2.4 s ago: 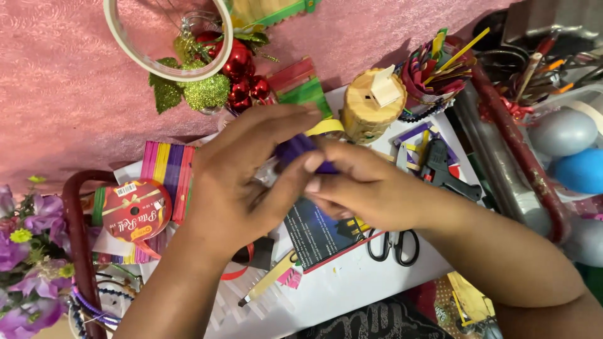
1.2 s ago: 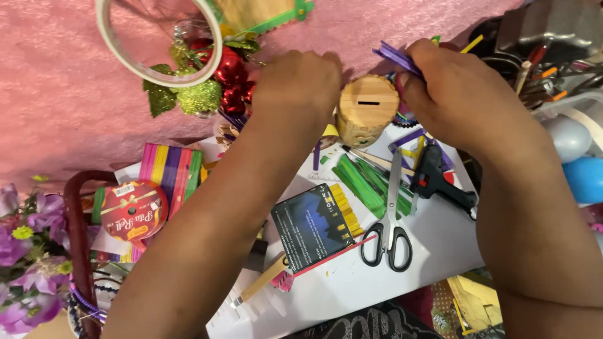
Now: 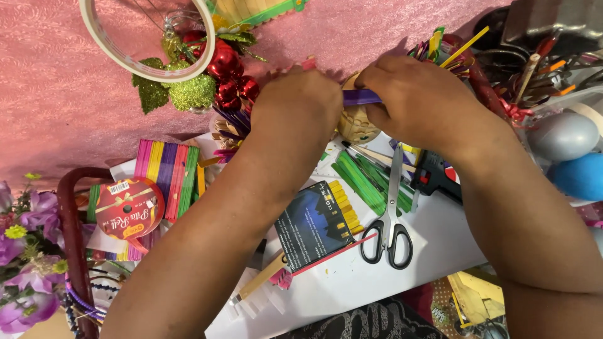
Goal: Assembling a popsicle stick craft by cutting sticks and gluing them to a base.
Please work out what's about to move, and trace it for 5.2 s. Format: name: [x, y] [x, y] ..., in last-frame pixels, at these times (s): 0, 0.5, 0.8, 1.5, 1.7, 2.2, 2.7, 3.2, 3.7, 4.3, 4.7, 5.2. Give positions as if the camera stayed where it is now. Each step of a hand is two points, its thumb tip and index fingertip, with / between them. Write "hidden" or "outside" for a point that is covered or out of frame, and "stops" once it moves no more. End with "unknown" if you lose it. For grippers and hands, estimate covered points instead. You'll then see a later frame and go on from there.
bunch of purple popsicle sticks: [360, 97] [377, 99] [373, 99] [383, 98] [391, 105] [383, 115] stops
purple popsicle stick: hidden hidden hidden hidden hidden hidden hidden hidden [361, 141] [321, 247] [322, 244] [330, 242]
left hand: [315, 110]/[322, 106] [340, 91]/[341, 88] [348, 84]/[336, 89] [352, 112]/[341, 102] [357, 124]/[351, 128] [331, 154]/[321, 144] [329, 99]/[331, 101] [331, 102]/[332, 105] [320, 145]/[306, 150] [300, 292]/[271, 245] [306, 266]/[297, 253] [307, 262]/[306, 248]
right hand: [372, 106]/[371, 91] [384, 113]/[372, 91] [386, 111]/[376, 95] [396, 103]/[396, 97] [423, 114]/[426, 92] [479, 97]/[492, 88] [422, 82]/[420, 74] [418, 88]/[413, 75] [398, 149]/[395, 126] [361, 246]/[349, 235] [363, 243]/[352, 233] [368, 242]/[355, 234]

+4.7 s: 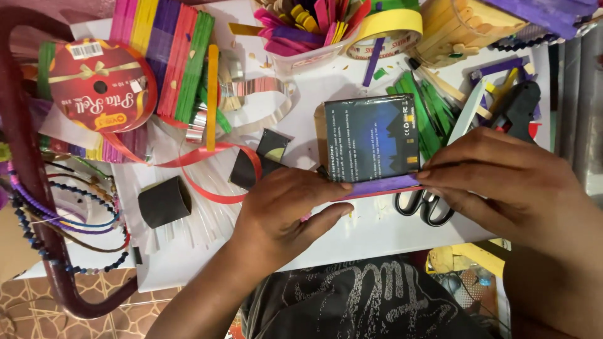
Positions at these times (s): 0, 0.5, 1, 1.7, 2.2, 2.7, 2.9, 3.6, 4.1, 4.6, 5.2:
purple popsicle stick: [379, 186] [389, 186] [393, 186] [401, 182] [403, 180] [402, 181] [403, 180] [404, 181] [402, 183] stops
left hand: [351, 208]/[347, 191] [352, 204]/[357, 188] [365, 206]/[374, 185] [369, 201]/[378, 188] [377, 202]/[378, 184] [370, 200]/[380, 185] [365, 200]/[373, 182] [343, 194]/[366, 187] [356, 200]/[368, 192] [358, 204]/[366, 193] [356, 200]/[360, 187]

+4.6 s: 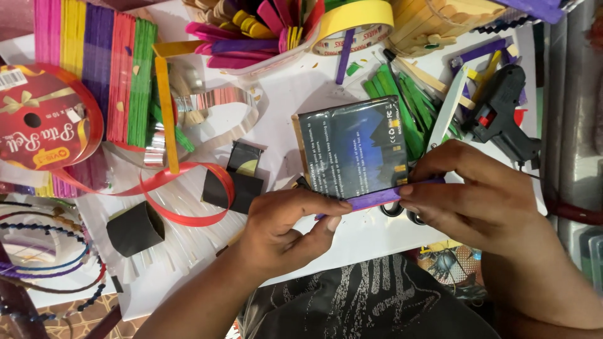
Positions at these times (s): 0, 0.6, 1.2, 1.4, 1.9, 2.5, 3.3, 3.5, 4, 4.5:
left hand: [337, 219]/[344, 208] [334, 215]/[337, 202] [333, 214]/[336, 203] [335, 216]/[337, 206] [351, 215]/[341, 207] [352, 209]/[345, 205] [316, 217]/[321, 200] [304, 209]/[322, 194] [310, 210]/[323, 194] [312, 209]/[322, 203]
right hand: [409, 208]/[404, 192] [414, 202]/[408, 182] [413, 203]/[404, 187] [412, 202]/[401, 187] [410, 202]/[402, 188] [386, 195]/[395, 197] [427, 194]/[412, 183] [428, 198]/[409, 185] stops

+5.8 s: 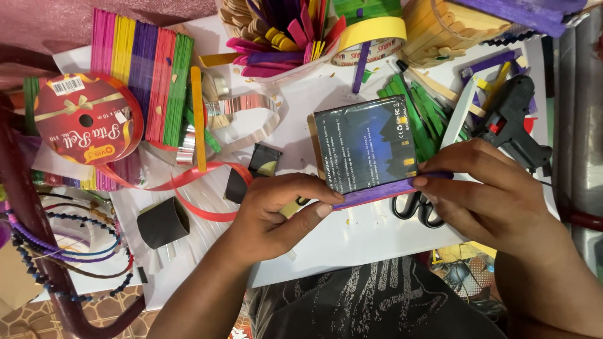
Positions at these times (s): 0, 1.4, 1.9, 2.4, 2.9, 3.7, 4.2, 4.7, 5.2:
purple popsicle stick: [388, 189] [398, 187] [398, 189] [397, 190] [398, 189] [397, 190] [379, 252] [460, 264] [474, 202]
black and clear pen: [422, 100] [422, 100] [422, 100] [434, 91] [433, 86] [420, 88] stops
left hand: [329, 205]/[336, 200] [332, 206]/[339, 201] [332, 208]/[340, 203] [332, 209]/[339, 205] [333, 210]/[339, 206] [333, 208]/[341, 206] [375, 292]/[370, 261] [450, 298]/[458, 307] [470, 259]/[464, 239]
right hand: [430, 194]/[418, 184] [475, 174]/[479, 174] [450, 109]/[468, 110] [445, 111]/[467, 103] [443, 103]/[460, 101] [446, 185]/[432, 174] [465, 255]/[472, 248] [533, 173]/[558, 137] [514, 157]/[536, 111]

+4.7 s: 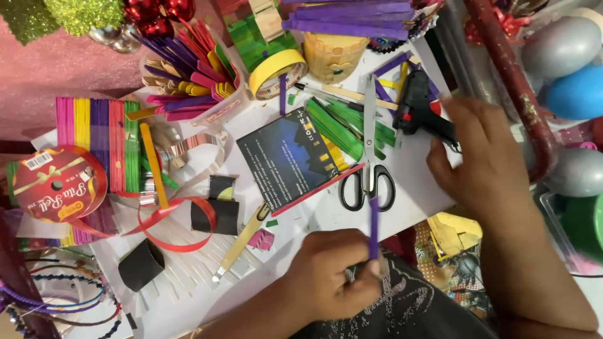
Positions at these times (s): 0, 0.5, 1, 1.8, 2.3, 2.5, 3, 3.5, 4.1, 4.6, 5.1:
purple popsicle stick: [374, 231] [391, 179] [401, 179] [396, 165] [400, 167] [400, 167] [401, 165] [398, 152] stops
black hot glue gun: [418, 105] [418, 103] [485, 153] [451, 163] [448, 174] [447, 179] [448, 178] [450, 168] [458, 169] [453, 176] [455, 178]
left hand: [370, 262]/[380, 269] [400, 229]/[391, 213] [393, 221]/[392, 206] [392, 209]/[391, 194] [394, 217]/[395, 197] [395, 216]/[395, 196] [391, 209]/[395, 193] [389, 193]/[392, 180] [387, 195]/[394, 178] [388, 194]/[394, 179] [388, 196]/[382, 191]
right hand: [437, 144]/[441, 110] [431, 136]/[435, 94] [465, 179]/[445, 136] [435, 179]/[430, 166] [440, 168]/[439, 148] [449, 163]/[440, 147] [447, 166]/[441, 149] [437, 178]/[435, 150] [438, 176]/[442, 159] [434, 186]/[441, 176] [438, 186]/[443, 175]

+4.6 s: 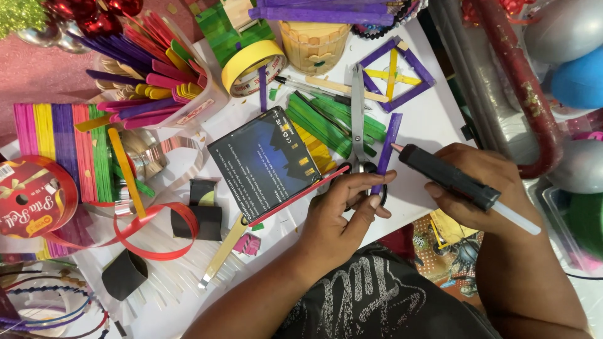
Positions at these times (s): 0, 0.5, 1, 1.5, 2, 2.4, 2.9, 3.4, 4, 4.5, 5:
purple popsicle stick: [387, 152] [390, 152] [385, 149] [385, 147] [390, 146] [389, 146] [385, 146] [401, 165] [401, 172] [419, 185] [360, 177]
black hot glue gun: [449, 177] [450, 179] [441, 190] [439, 195] [438, 201] [436, 209] [434, 208] [453, 121] [420, 106] [405, 107] [405, 107]
left hand: [376, 200]/[383, 183] [377, 202]/[371, 196] [375, 201]/[368, 198] [373, 199]/[366, 195] [373, 199]/[360, 200] [373, 200]/[361, 200] [375, 203]/[362, 203] [383, 214]/[369, 212] [380, 219]/[362, 221] [384, 239]/[352, 238] [201, 255]/[203, 259]
right hand: [428, 187]/[435, 176] [432, 187]/[438, 175] [429, 193]/[433, 189] [432, 200]/[435, 199] [432, 207]/[437, 208] [432, 216]/[437, 215] [434, 211]/[438, 212] [446, 149]/[464, 110] [441, 149]/[442, 103] [400, 238]/[385, 229] [376, 179]/[363, 163]

